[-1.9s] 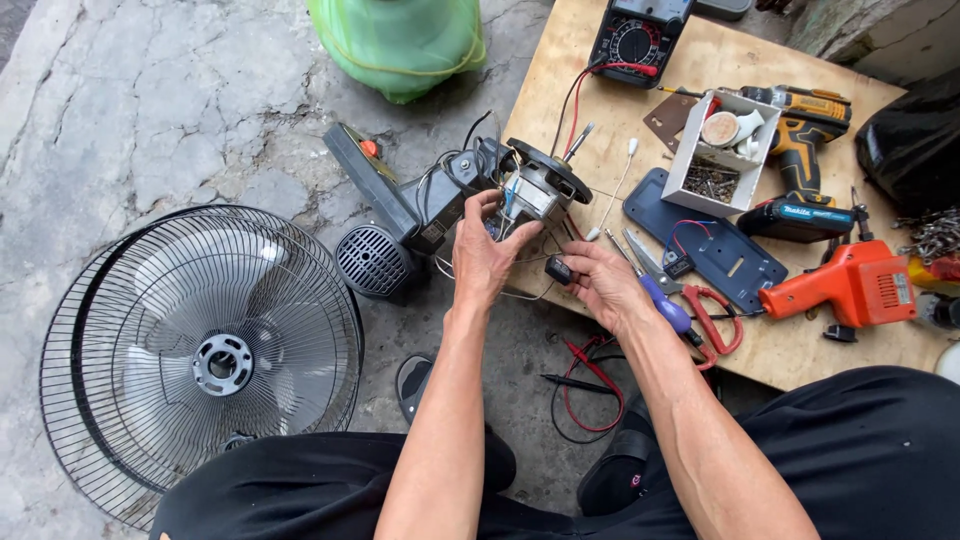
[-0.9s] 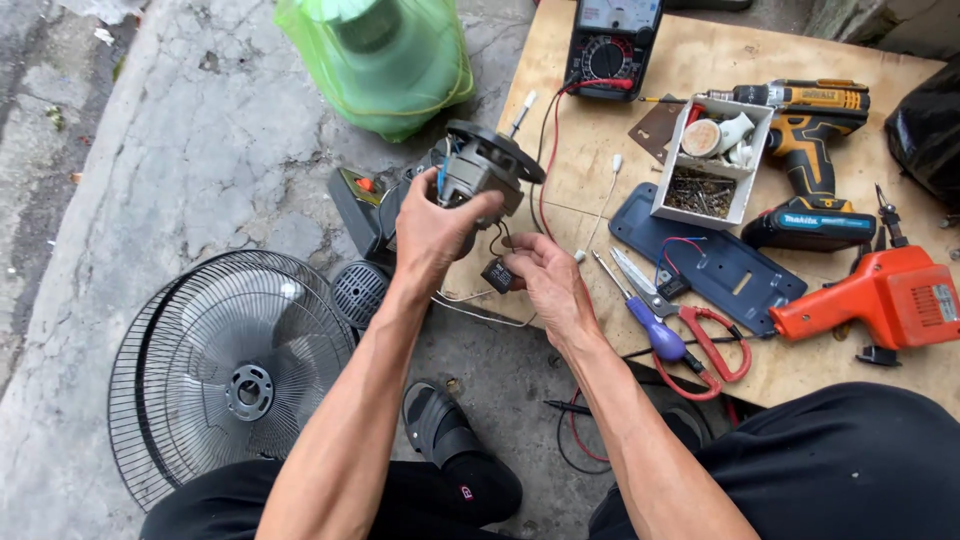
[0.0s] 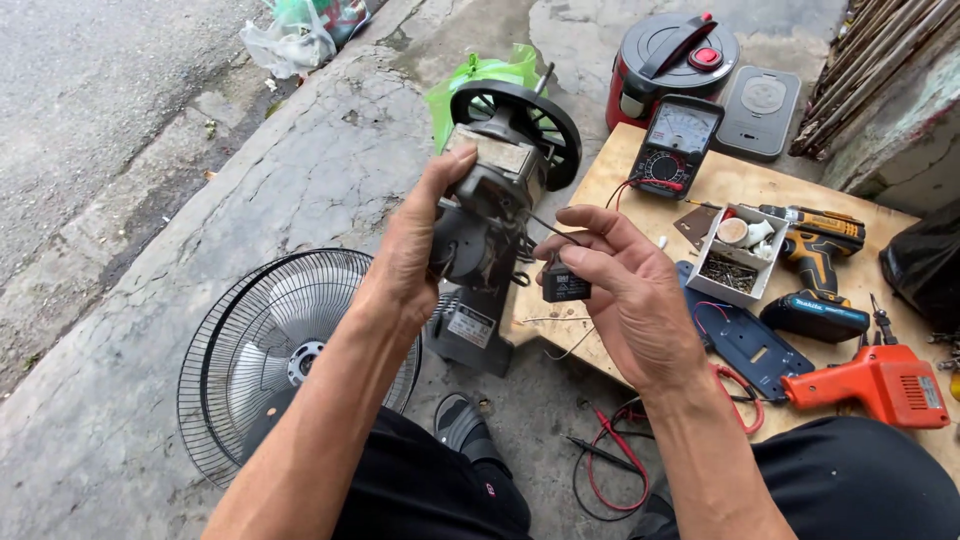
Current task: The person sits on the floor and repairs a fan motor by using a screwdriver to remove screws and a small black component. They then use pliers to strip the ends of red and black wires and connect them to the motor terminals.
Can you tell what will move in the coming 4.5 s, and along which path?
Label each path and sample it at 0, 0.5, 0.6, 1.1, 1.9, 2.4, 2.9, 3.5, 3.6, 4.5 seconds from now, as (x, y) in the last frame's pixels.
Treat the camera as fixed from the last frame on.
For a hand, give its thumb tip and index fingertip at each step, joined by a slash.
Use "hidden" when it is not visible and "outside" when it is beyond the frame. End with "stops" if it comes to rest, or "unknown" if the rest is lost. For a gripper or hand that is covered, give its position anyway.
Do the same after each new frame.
fan motor with dark plastic mount: (489, 195) (512, 287) (506, 288) (472, 299) (585, 274) (587, 281) (585, 275) (592, 280) (592, 279) (596, 272)
small black capacitor with mounting tab: (566, 282) (525, 360) (504, 366) (452, 364) hidden hidden (524, 303) (526, 304) (526, 304) (536, 315)
left hand: (467, 154)/(481, 178) (470, 265)/(510, 279) (461, 270)/(505, 290) (423, 282)/(469, 297) (554, 247)/(557, 281) (534, 278)/(534, 290) (537, 301)/(534, 287) (526, 285)/(541, 291) (526, 286)/(543, 291) (548, 316)/(548, 292)
right hand: (570, 254)/(563, 213) (533, 359)/(538, 323) (512, 376)/(524, 339) (505, 349)/(543, 307) (595, 310)/(616, 314) (601, 313)/(629, 315) (606, 307)/(639, 302) (608, 314)/(632, 306) (610, 317)/(634, 309) (548, 287)/(548, 292)

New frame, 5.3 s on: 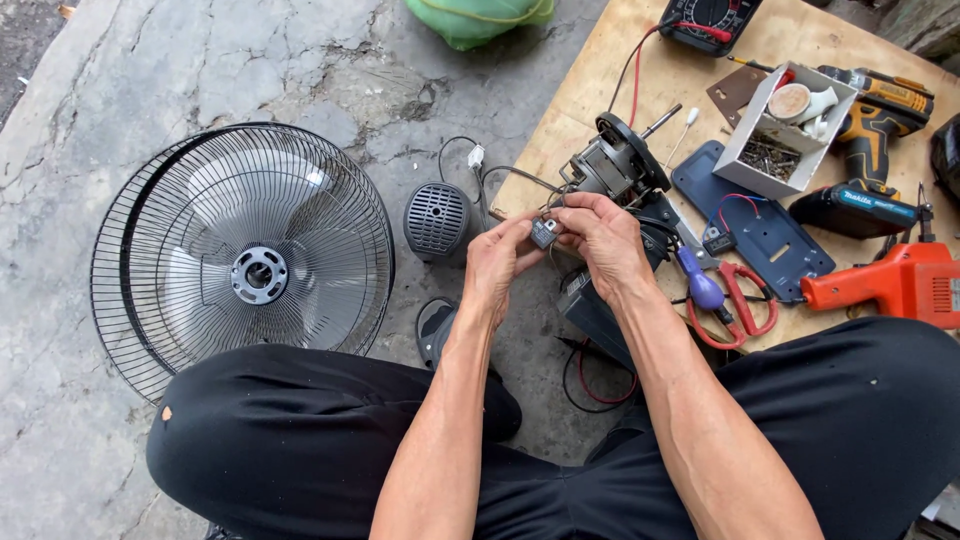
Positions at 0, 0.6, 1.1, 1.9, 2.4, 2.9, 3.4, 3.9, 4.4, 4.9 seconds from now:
small black capacitor with mounting tab: (545, 233) (547, 232) (548, 235) (534, 217) (541, 221) (542, 224) (544, 236) (540, 234) (527, 223) (539, 222)
left hand: (532, 223)/(536, 207) (533, 225)/(541, 209) (535, 227)/(542, 212) (527, 208)/(537, 208) (541, 200)/(549, 195) (535, 198)/(547, 200) (546, 184)/(549, 212) (547, 216)/(545, 204) (539, 226)/(529, 191) (547, 200)/(546, 195)
right hand: (558, 216)/(562, 200) (561, 213)/(565, 200) (562, 216)/(564, 203) (584, 219)/(577, 210) (571, 195)/(567, 175) (562, 196)/(550, 191) (563, 199)/(548, 193) (565, 209)/(573, 181) (549, 220)/(548, 218) (546, 248)/(543, 227)

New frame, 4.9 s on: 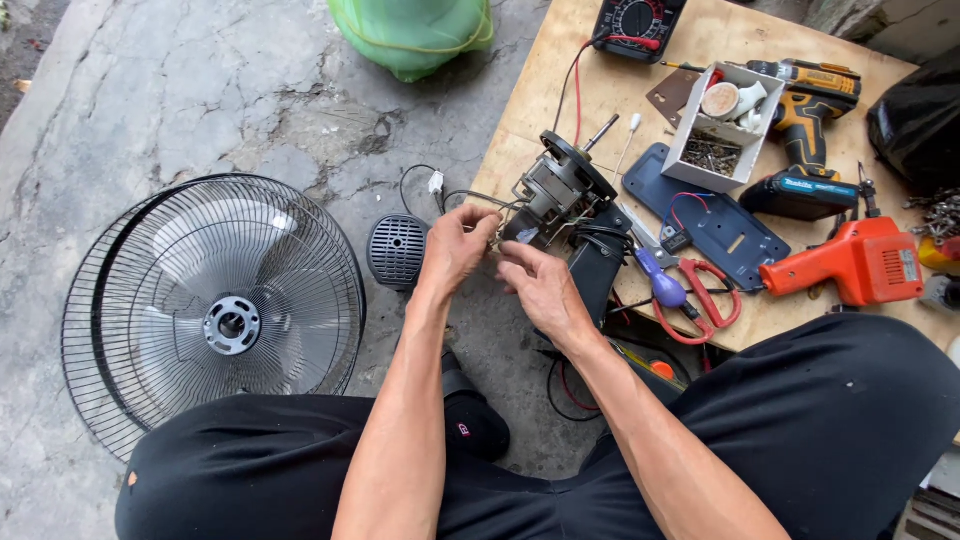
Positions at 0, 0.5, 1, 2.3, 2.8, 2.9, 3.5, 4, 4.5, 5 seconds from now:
small black capacitor with mounting tab: (494, 240) (479, 237) (481, 244) (486, 246) (487, 246) (486, 248) (473, 240) (471, 245) stops
red-handled scissors: (681, 282) (681, 282) (681, 282) (662, 285) (669, 286) (669, 286) (690, 281) (575, 297) (539, 281) (531, 278)
left hand: (498, 219)/(498, 213) (507, 230)/(502, 220) (518, 236)/(508, 234) (487, 216)/(495, 224) (488, 217)/(500, 221) (487, 218)/(498, 224) (458, 207)/(487, 218) (478, 221)/(485, 219) (472, 227)/(481, 220) (464, 226)/(478, 222)
right hand: (502, 266)/(498, 244) (610, 273)/(602, 298) (816, 252)/(815, 242) (679, 315)/(691, 295) (806, 278)/(827, 276) (801, 282)/(823, 282) (701, 316)/(711, 305) (555, 312)/(558, 334) (510, 288)/(528, 310) (506, 285)/(529, 308)

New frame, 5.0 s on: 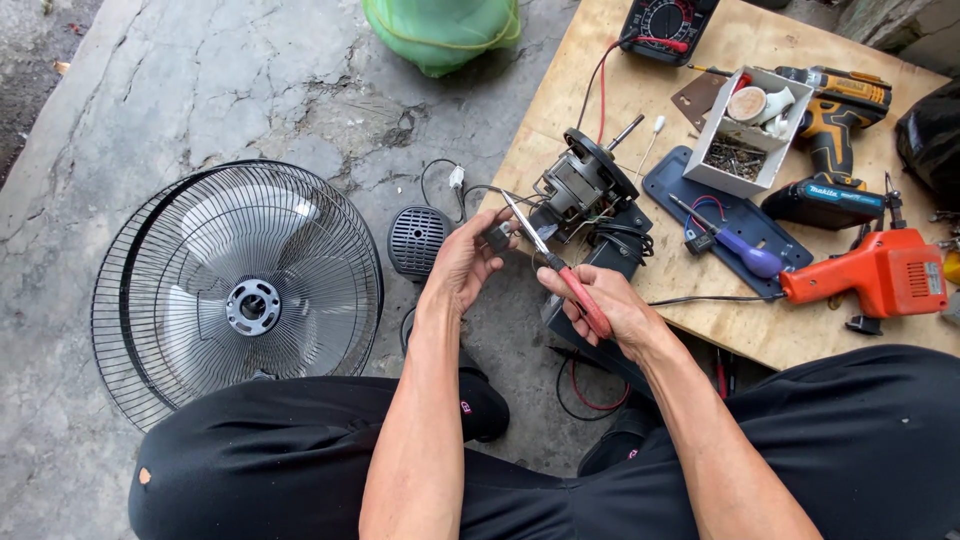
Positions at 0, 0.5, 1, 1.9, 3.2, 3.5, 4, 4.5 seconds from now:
red-handled scissors: (558, 268) (559, 266) (554, 270) (544, 277) (551, 262) (593, 297) (558, 287) (555, 279)
right hand: (538, 271)/(558, 296) (543, 269)/(556, 293) (537, 273)/(557, 298) (531, 279)/(552, 301) (532, 260)/(545, 291) (581, 297)/(585, 331) (542, 284)/(549, 321) (541, 268)/(542, 310)

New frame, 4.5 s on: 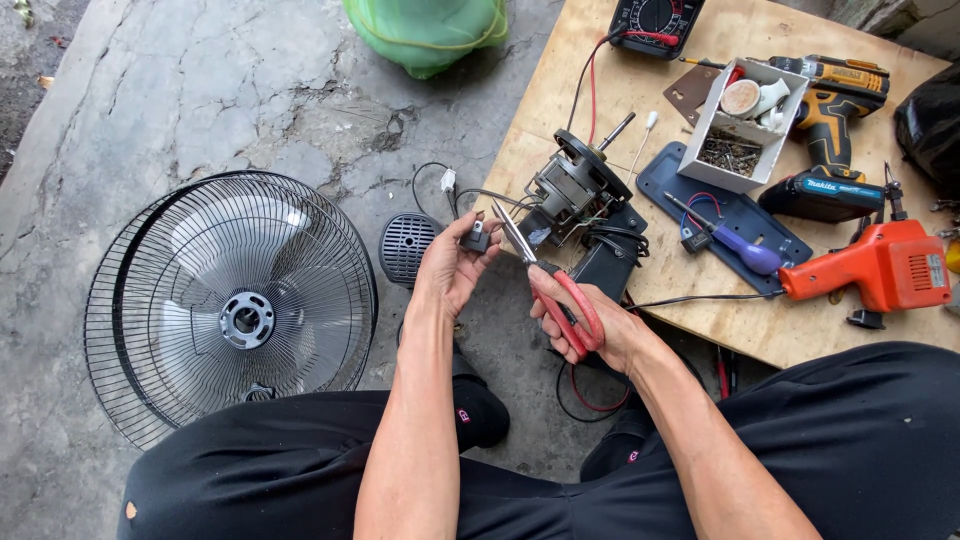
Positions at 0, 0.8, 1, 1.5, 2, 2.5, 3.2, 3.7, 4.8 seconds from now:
small black capacitor with mounting tab: (475, 239) (474, 237) (474, 238) (476, 237) (476, 237) (476, 238) (466, 227) (744, 247) (700, 252)
red-handled scissors: (547, 280) (547, 275) (547, 277) (547, 273) (544, 270) (542, 267) (610, 303) (800, 278) (794, 271)
left hand: (477, 214)/(483, 216) (468, 216)/(484, 210) (468, 217)/(484, 211) (471, 218)/(487, 213) (470, 218)/(486, 213) (470, 220)/(485, 214) (444, 205)/(464, 200) (760, 267)/(713, 190) (700, 242)/(697, 226)
right hand: (531, 273)/(534, 314) (529, 271)/(532, 311) (528, 269)/(532, 310) (531, 266)/(532, 307) (528, 268)/(533, 307) (525, 264)/(531, 304) (595, 333)/(622, 330) (804, 304)/(806, 288) (695, 257)/(694, 241)

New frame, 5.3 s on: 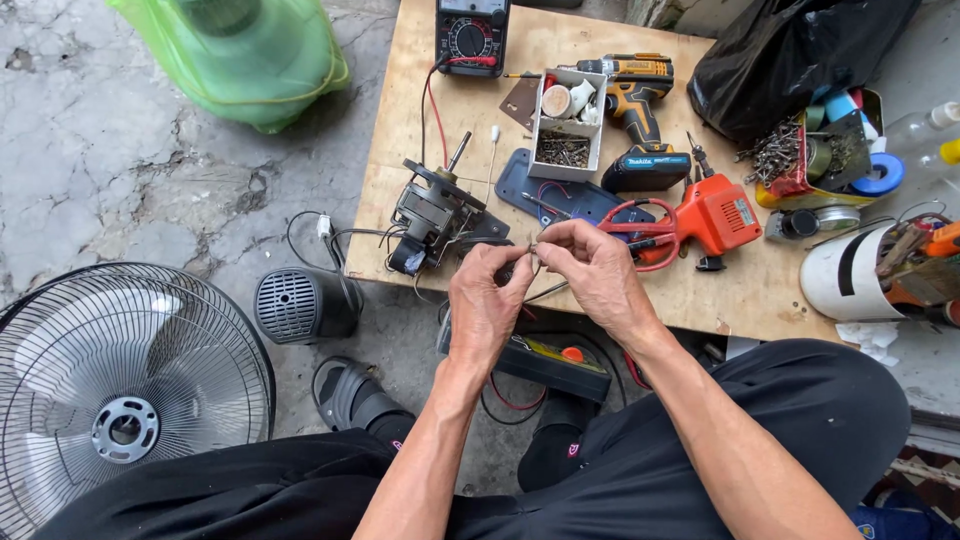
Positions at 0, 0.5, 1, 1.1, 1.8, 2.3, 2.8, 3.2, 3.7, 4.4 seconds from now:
small black capacitor with mounting tab: (513, 268) (514, 276) (513, 276) (515, 277) hidden hidden (582, 194) stops
black capacitor with red and blue wires: (550, 219) (550, 219) (550, 219) (550, 219) (554, 215) (558, 211) (499, 260) (363, 193) (371, 137) (378, 82)
left hand: (531, 257)/(532, 251) (528, 259)/(533, 253) (531, 262)/(535, 257) (532, 265)/(536, 258) (480, 255)/(473, 229) (511, 246)/(517, 237) (508, 267)/(516, 257) (335, 148)/(339, 121) (408, 100)/(402, 122) (374, 86)/(363, 112)
right hand: (536, 248)/(538, 235) (542, 248)/(539, 246) (548, 250)/(536, 254) (538, 256)/(534, 255) (541, 235)/(553, 229) (559, 218)/(550, 221) (512, 293)/(507, 283) (517, 190)/(515, 184) (478, 34)/(476, 35) (480, 46)/(470, 33)

